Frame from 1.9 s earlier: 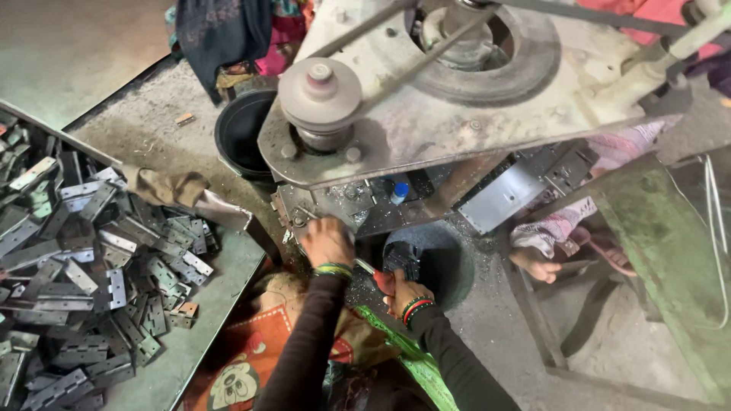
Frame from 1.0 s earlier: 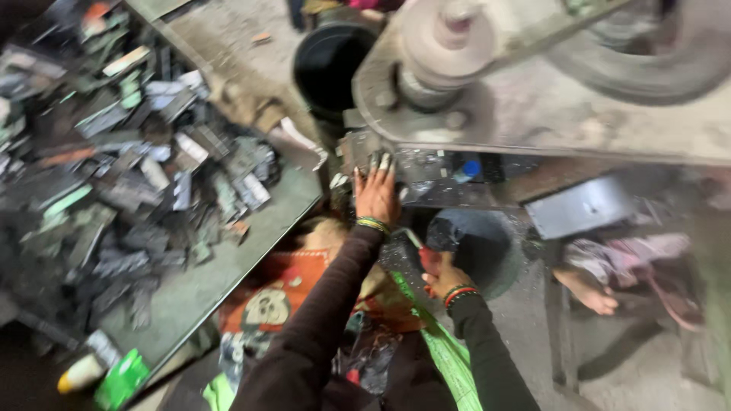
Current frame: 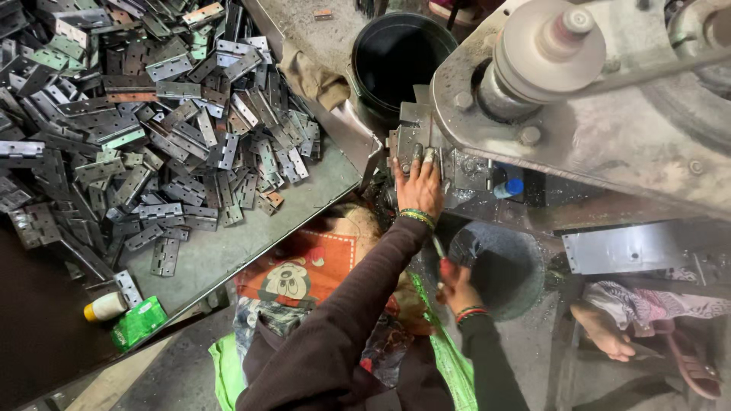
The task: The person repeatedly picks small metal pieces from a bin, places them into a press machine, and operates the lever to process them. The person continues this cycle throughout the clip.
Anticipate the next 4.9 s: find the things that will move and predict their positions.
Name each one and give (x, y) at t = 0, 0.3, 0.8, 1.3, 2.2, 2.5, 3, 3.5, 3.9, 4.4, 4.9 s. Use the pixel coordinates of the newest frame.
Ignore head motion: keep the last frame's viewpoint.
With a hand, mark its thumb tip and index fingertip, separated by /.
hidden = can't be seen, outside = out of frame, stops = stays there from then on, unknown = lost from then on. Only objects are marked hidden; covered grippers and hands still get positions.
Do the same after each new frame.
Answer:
steel hinge: (425, 154) (416, 159) (413, 158) (418, 154) (421, 143) (425, 135) stops
shiny steel hinge: hidden hidden hidden hidden hidden hidden hidden hidden (259, 160) (338, 216) (285, 186)
dull grey steel hinge: hidden hidden hidden hidden hidden hidden hidden hidden hidden (341, 197) (321, 184)
left hand: (431, 186)/(431, 160) (428, 185)/(427, 167) (426, 185)/(427, 165) (426, 185)/(430, 163) (423, 175)/(427, 156) (428, 165)/(431, 148) (426, 167)/(427, 146) (316, 205)/(311, 187) (290, 178)/(275, 168) (338, 226)/(324, 220) (304, 188)/(292, 184)
right hand: (441, 283)/(462, 267) (444, 285)/(461, 264) (439, 281)/(454, 260) (432, 284)/(453, 262) (445, 288)/(464, 266) (430, 281)/(448, 258) (440, 291)/(457, 273) stops

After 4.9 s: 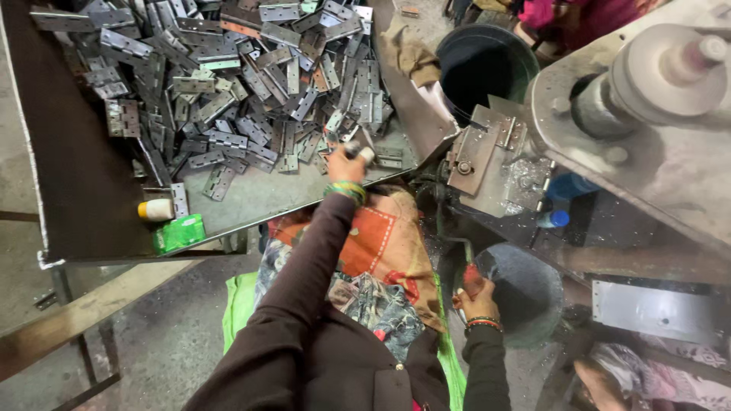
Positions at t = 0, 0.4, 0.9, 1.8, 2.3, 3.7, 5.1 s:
shiny steel hinge: (352, 148) (480, 227) (489, 191) (487, 164) (490, 157) (494, 173) (497, 161)
left hand: (369, 155)/(358, 149) (471, 231)/(462, 211) (484, 207)/(489, 187) (486, 189)/(492, 171) (483, 182)/(492, 163) (491, 213)/(495, 179) (486, 191)/(494, 171)

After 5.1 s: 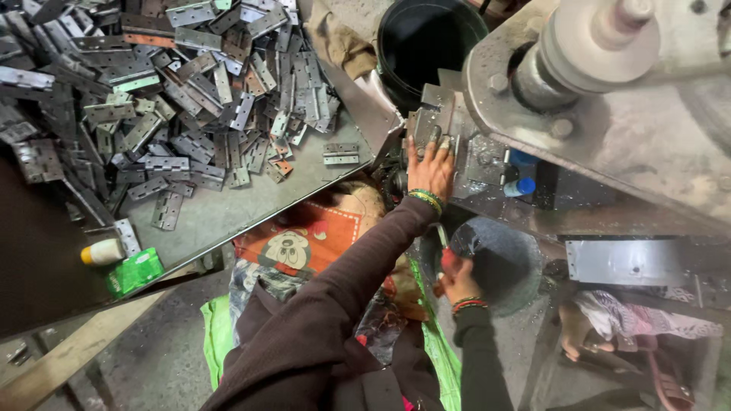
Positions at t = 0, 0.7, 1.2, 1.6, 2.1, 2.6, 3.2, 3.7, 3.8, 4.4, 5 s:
shiny steel hinge: (447, 142) (440, 145) (440, 134) (439, 126) (453, 126) stops
dull grey steel hinge: (340, 153) (340, 153) (340, 153) (340, 153) (340, 153) (340, 153) (332, 160) (306, 155) (308, 168) (437, 177) (438, 148)
left hand: (442, 173)/(447, 151) (445, 171)/(448, 153) (432, 161)/(441, 137) (431, 155)/(440, 135) (432, 172)/(442, 155) (330, 169)/(328, 143) (326, 163)/(319, 152) (302, 166)/(295, 155) (304, 173)/(295, 157) (435, 194)/(452, 175) (443, 176)/(445, 154)

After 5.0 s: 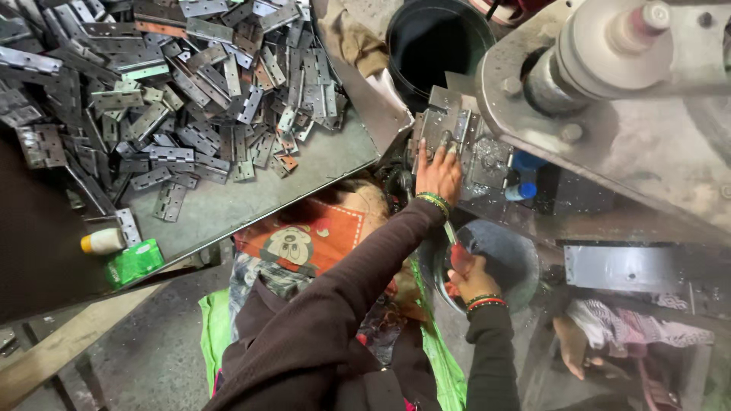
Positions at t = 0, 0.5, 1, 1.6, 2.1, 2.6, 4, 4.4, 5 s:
red-handled lever: (459, 257) (461, 261) (450, 262) (443, 264) (450, 256) (452, 261) (452, 254) (459, 259) (460, 264)
dull grey steel hinge: (450, 151) (455, 152) (453, 151) (446, 153) (456, 122) (461, 115) (439, 154) (462, 169) (462, 181)
left hand: (452, 179)/(455, 157) (451, 178)/(454, 159) (454, 174)/(459, 153) (448, 174)/(455, 153) (454, 157)/(463, 136) (457, 140)/(464, 121) (460, 202)/(464, 185) (455, 194)/(455, 170) (457, 194)/(458, 175)
right hand: (454, 279)/(474, 267) (451, 278)/(468, 264) (445, 278)/(464, 260) (440, 278)/(459, 257) (433, 279)/(449, 252) (443, 270)/(458, 254) (445, 276)/(469, 264) (449, 275)/(469, 268) (451, 276)/(469, 268)

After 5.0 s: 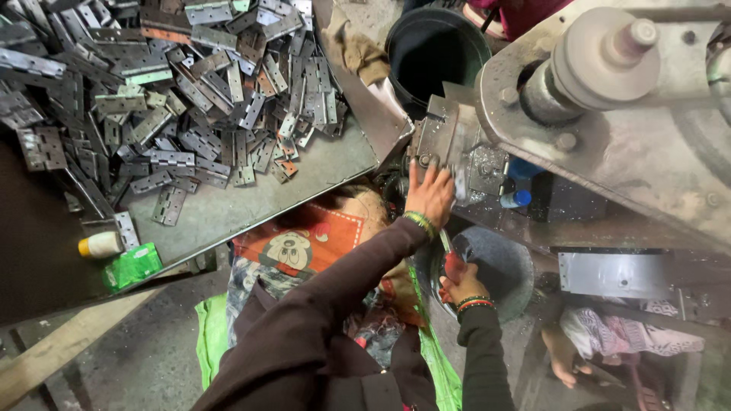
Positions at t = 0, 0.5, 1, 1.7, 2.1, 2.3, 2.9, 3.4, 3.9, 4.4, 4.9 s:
dull grey steel hinge: (456, 182) (449, 151) (453, 150) (445, 147) (448, 146) (448, 134) stops
pale steel hinge: hidden hidden hidden hidden hidden hidden hidden hidden (310, 113) (324, 116) (321, 154)
left hand: (451, 194)/(452, 176) (452, 181)/(453, 151) (453, 184)/(457, 158) (448, 175)/(454, 152) (452, 174)/(457, 154) (450, 165)/(453, 148) (444, 158)/(452, 139) (444, 189)/(450, 174) (327, 148)/(322, 126) (315, 134)/(314, 125) (287, 161)/(282, 146)
right hand: (445, 275)/(463, 268) (442, 275)/(461, 267) (448, 274)/(463, 263) (448, 276)/(465, 263) (431, 279)/(454, 255) (443, 281)/(458, 266) stops

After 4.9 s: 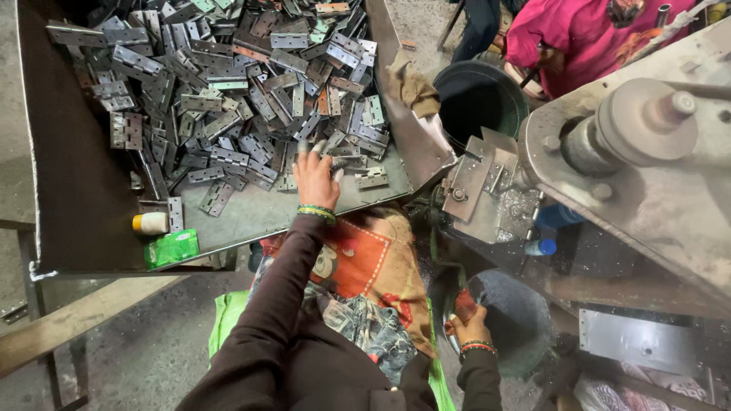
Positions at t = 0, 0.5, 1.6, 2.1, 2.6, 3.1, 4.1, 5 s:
dark steel hinge: (323, 161) (336, 172) (429, 213) (472, 211) (469, 193) stops
left hand: (333, 176)/(332, 161) (334, 175)/(335, 170) (409, 228)/(428, 209) (464, 238)/(471, 215) (468, 216)/(474, 199) (473, 213)/(478, 194) (471, 218)/(478, 200) (468, 218)/(475, 202)
right hand: (453, 317)/(476, 305) (451, 315)/(468, 302) (438, 297)/(456, 282) (443, 312)/(466, 302) (451, 310)/(469, 304) (446, 320)/(469, 308) (455, 320)/(469, 310) (445, 318)/(461, 303)

